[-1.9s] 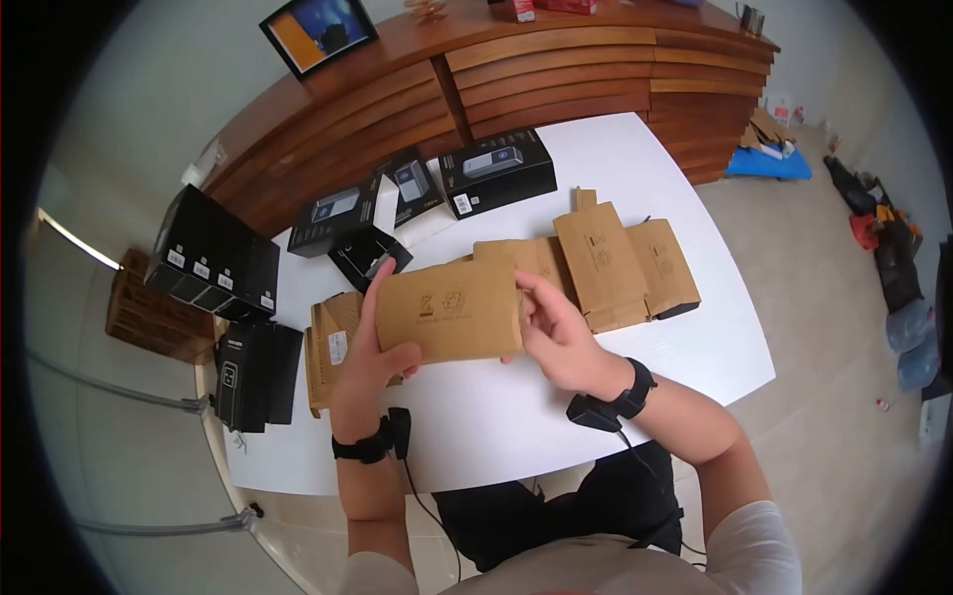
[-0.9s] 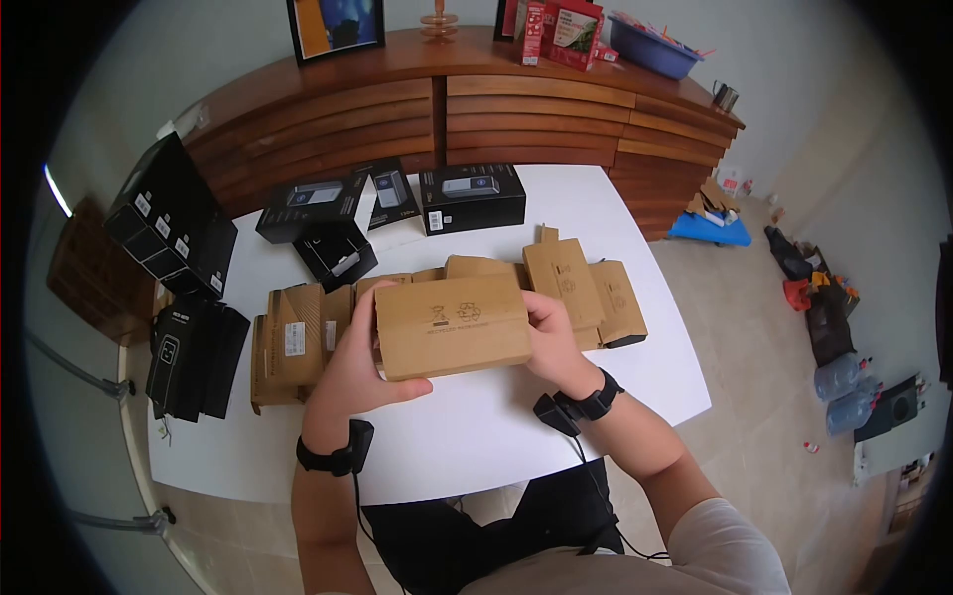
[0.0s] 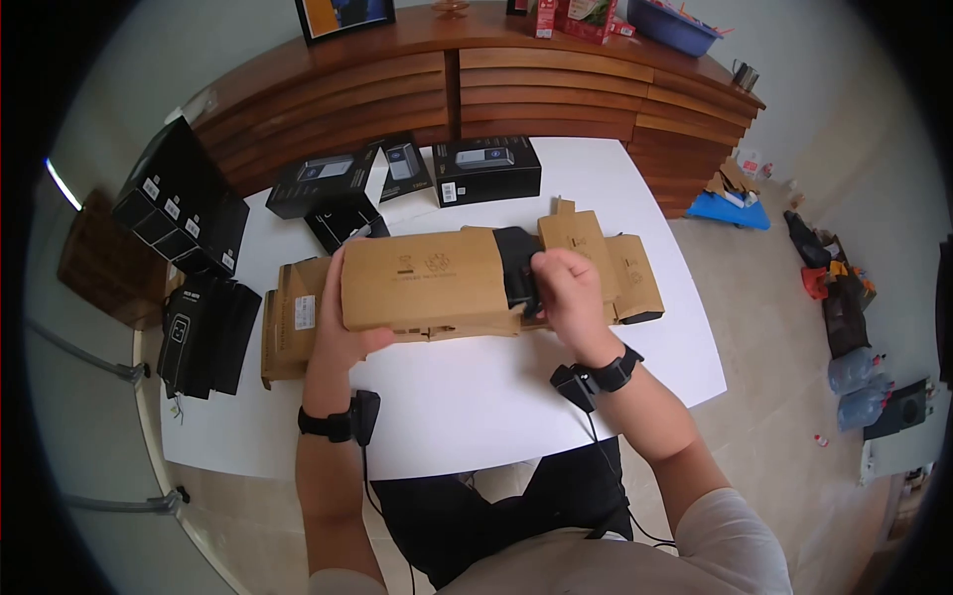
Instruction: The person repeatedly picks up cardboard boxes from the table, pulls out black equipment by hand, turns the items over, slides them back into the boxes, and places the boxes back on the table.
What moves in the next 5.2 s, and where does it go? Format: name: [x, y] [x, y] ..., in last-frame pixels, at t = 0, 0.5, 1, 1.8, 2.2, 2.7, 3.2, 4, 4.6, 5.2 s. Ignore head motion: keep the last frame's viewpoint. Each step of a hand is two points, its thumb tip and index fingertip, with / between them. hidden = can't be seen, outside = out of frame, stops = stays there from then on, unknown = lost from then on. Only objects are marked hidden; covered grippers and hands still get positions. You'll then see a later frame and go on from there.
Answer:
brown cardboard box with recycling logo: [424, 278] [406, 264] [404, 280] [412, 270] [392, 265] [411, 276] [421, 279] [441, 287] [418, 280] [439, 296]
black padded pouch: [520, 268] [499, 246] [501, 277] [500, 269] [556, 231] [543, 233] [526, 267] [507, 283] [484, 283] [482, 312]
left hand: [398, 336]/[369, 243] [377, 314]/[367, 248] [363, 292]/[376, 293] [351, 302]/[367, 270] [300, 302]/[348, 261] [320, 315]/[363, 266] [373, 305]/[377, 264] [393, 336]/[380, 250] [389, 317]/[394, 290] [352, 328]/[380, 262]
right hand: [532, 258]/[524, 280] [514, 284]/[521, 224] [497, 319]/[496, 236] [493, 307]/[502, 238] [594, 238]/[569, 211] [575, 257]/[577, 210] [532, 289]/[540, 233] [512, 292]/[509, 255] [503, 313]/[490, 283] [496, 331]/[491, 315]

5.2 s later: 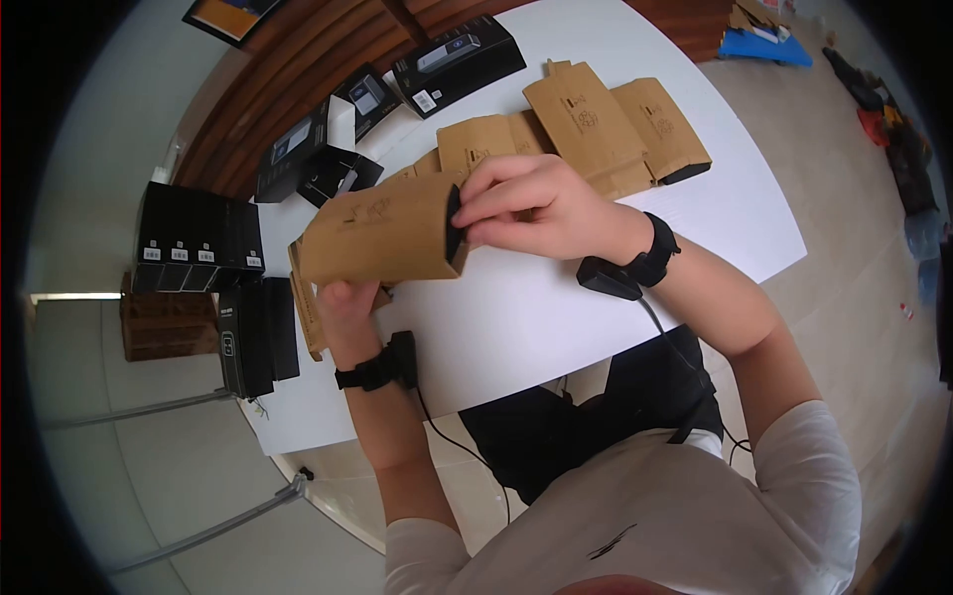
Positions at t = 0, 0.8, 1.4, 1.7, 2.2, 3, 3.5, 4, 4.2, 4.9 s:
brown cardboard box with recycling logo: [381, 231] [437, 270] [461, 209] [476, 218] [469, 209] stops
brown cardboard box with white label: [305, 297] [305, 297] [305, 297] [305, 297] [322, 270] [342, 316] [425, 327] [400, 340] [402, 342] [385, 342]
black pouch with logo and cord: hidden hidden hidden hidden hidden [354, 259] [484, 271] [466, 277] [465, 267] [465, 226]
left hand: [335, 289]/[351, 209] [334, 321]/[347, 280] [413, 240]/[387, 240] [432, 236]/[416, 211] [339, 271]/[274, 269] [360, 371]/[302, 311] [418, 393]/[388, 308] [405, 403]/[363, 335] [407, 405]/[359, 338] [404, 403]/[347, 341]
right hand: [479, 240]/[467, 223] [486, 235]/[453, 208] [483, 221]/[482, 170] [489, 242]/[480, 173] [483, 226]/[486, 180] [480, 206]/[469, 169] [502, 308]/[458, 260] [506, 294]/[451, 251] [488, 280]/[443, 228] [506, 157]/[480, 149]

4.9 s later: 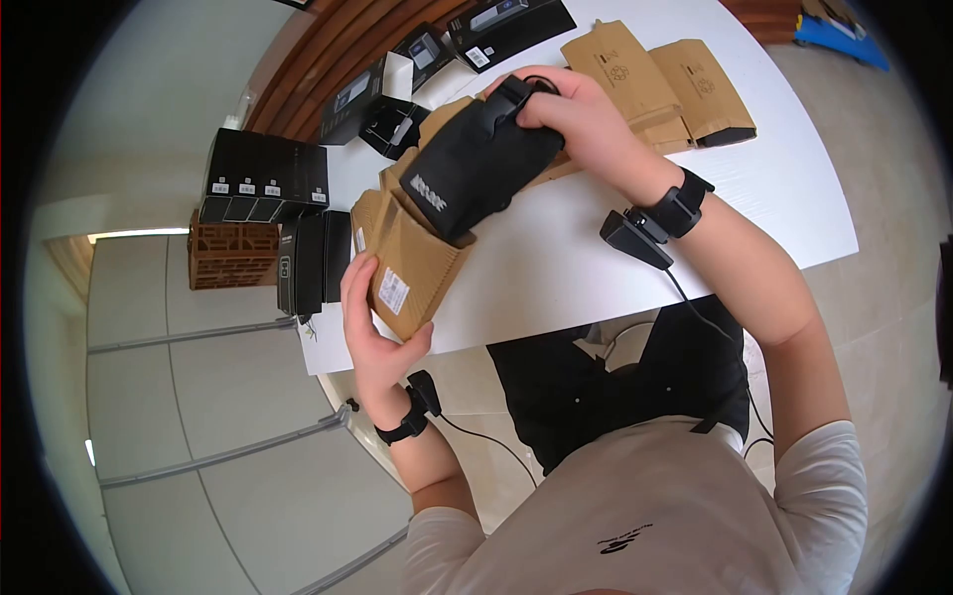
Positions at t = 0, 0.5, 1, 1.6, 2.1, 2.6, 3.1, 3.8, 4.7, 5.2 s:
brown cardboard box with white label: [412, 268] [441, 243] [442, 240] [405, 244] [392, 251] [455, 272] [375, 246] [402, 171] stops
black pouch with logo and cord: [479, 164] [473, 167] [474, 173] [424, 184] [407, 193] [500, 229] [366, 183] hidden hidden hidden
brown cardboard box with white label: [366, 220] [366, 220] [366, 220] [366, 220] [366, 220] [366, 220] [377, 216] [387, 212] [365, 234] [437, 238]
left hand: [420, 325]/[373, 260] [449, 298]/[398, 235] [452, 294]/[404, 227] [428, 303]/[370, 242] [416, 307]/[354, 249] [451, 331]/[418, 259] [411, 286]/[354, 253] [385, 209]/[371, 200] [375, 261]/[351, 257] [425, 304]/[391, 237]
right hand: [517, 103]/[497, 97] [496, 163]/[470, 135] [480, 191]/[459, 176] [487, 175]/[466, 163] [490, 174]/[485, 178] [482, 199]/[473, 191] [489, 173]/[475, 167] [515, 138]/[514, 134] [512, 145]/[512, 141] [492, 172]/[469, 157]

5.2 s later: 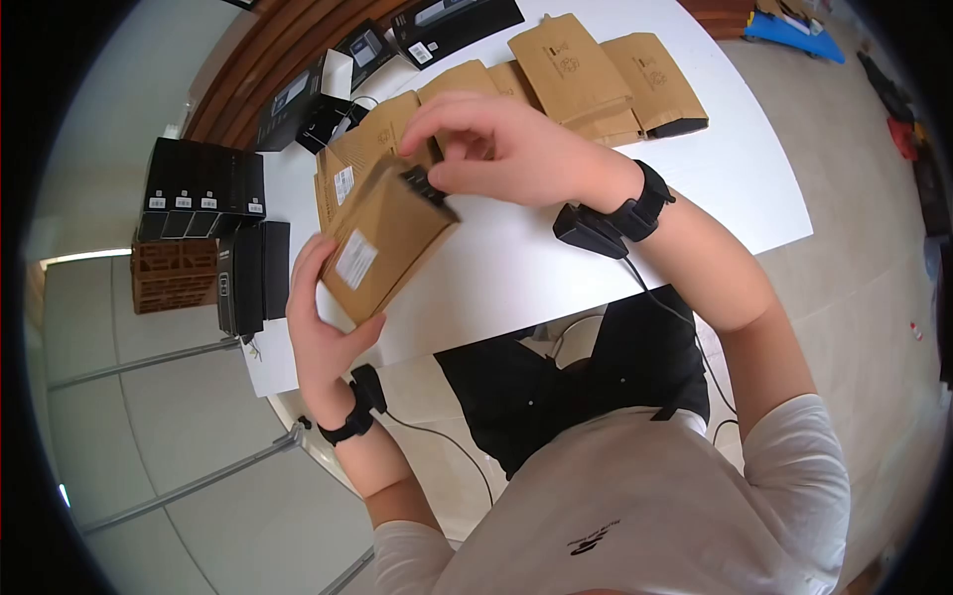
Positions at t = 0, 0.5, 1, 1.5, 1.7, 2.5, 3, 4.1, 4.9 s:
brown cardboard box with white label: [381, 242] [370, 127] [378, 157] [370, 158] [352, 152] [358, 155] [319, 150] [345, 150] [382, 153]
black pouch with logo: [423, 184] [460, 82] [475, 112] [468, 99] [454, 82] [461, 103] [470, 50] [431, 79] [459, 96]
left hand: [370, 315]/[331, 245] [336, 200]/[301, 115] [382, 217]/[329, 129] [369, 210]/[334, 138] [358, 204]/[327, 139] [358, 209]/[319, 144] [301, 206]/[293, 148] [331, 199]/[317, 145] [353, 202]/[343, 138]
right hand: [438, 167]/[414, 152] [472, 102]/[434, 71] [464, 142]/[436, 93] [478, 126]/[438, 97] [471, 95]/[443, 62] [437, 102]/[431, 89] [528, 25]/[498, 13] [464, 75]/[444, 48] [460, 107]/[440, 80]

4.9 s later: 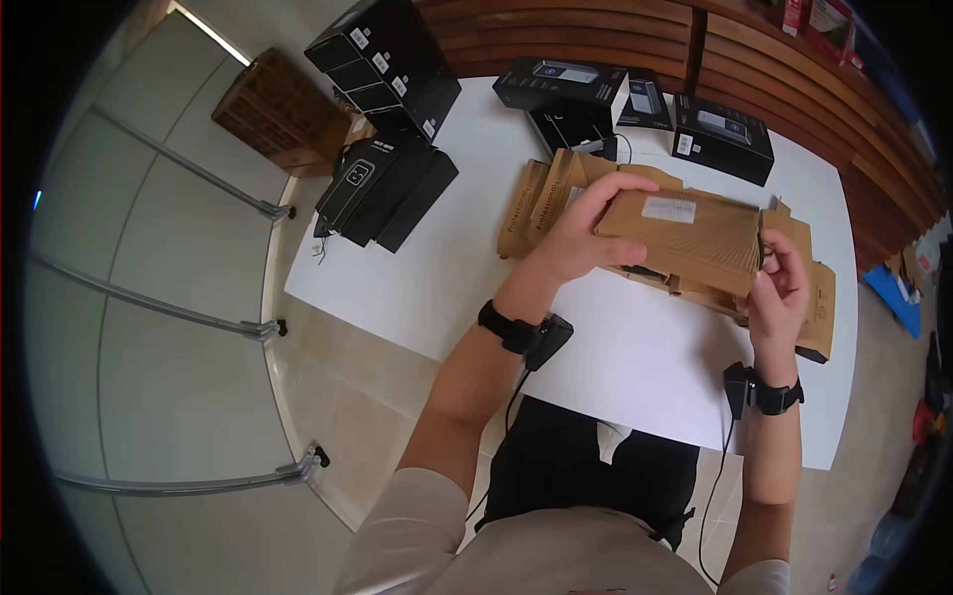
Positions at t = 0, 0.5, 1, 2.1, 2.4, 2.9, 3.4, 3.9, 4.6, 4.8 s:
brown cardboard box with white label: [681, 238] [678, 243] [709, 239] [517, 161] [459, 215] [479, 210] stops
brown cardboard box with recycling logo: [789, 231] [789, 231] [789, 231] [789, 231] [789, 231] [784, 245] [778, 259] [778, 262] [694, 300] [607, 300]
left hand: [645, 259]/[654, 189] [641, 268]/[655, 195] [648, 265]/[673, 198] [475, 196]/[463, 157] [432, 240]/[418, 220] [468, 237]/[454, 216] [551, 340]/[556, 320] [563, 345]/[565, 337] [598, 374]/[605, 336] [603, 354]/[601, 326]
right hand: [752, 263]/[756, 231] [745, 277]/[740, 270] [788, 255]/[761, 234] [763, 254]/[757, 228] [765, 257]/[760, 254] [798, 246]/[802, 238] [802, 303]/[822, 305] [786, 298]/[785, 308] [714, 354]/[704, 329] [629, 367]/[628, 338]

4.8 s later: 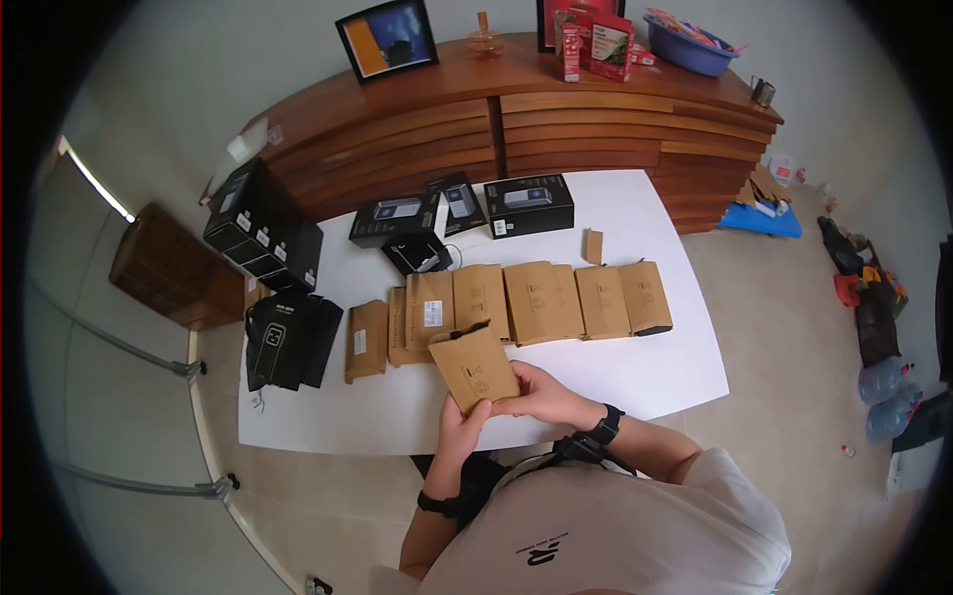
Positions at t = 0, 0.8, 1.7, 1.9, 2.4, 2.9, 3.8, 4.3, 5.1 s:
brown cardboard box with recycling logo: [475, 367] [479, 387] [496, 391] [493, 389] [489, 393] [488, 389] [482, 390] [477, 397] [459, 387]
black strap harness bundle: hidden [515, 366] hidden hidden hidden [545, 361] [538, 363] [560, 350] [502, 379]
left hand: [484, 404]/[476, 386] [447, 393]/[447, 375] [467, 402]/[463, 364] [461, 403]/[456, 363] [466, 413]/[445, 370] [482, 434]/[454, 377] [474, 428]/[446, 373] [470, 430]/[430, 382] [501, 371]/[502, 348]
right hand: [495, 404]/[491, 387] [523, 383]/[501, 356] [532, 392]/[528, 386] [536, 388]/[530, 378] [529, 406]/[515, 382] [547, 374]/[536, 352] [532, 373]/[518, 349] [571, 338]/[564, 318] [517, 399]/[521, 375]

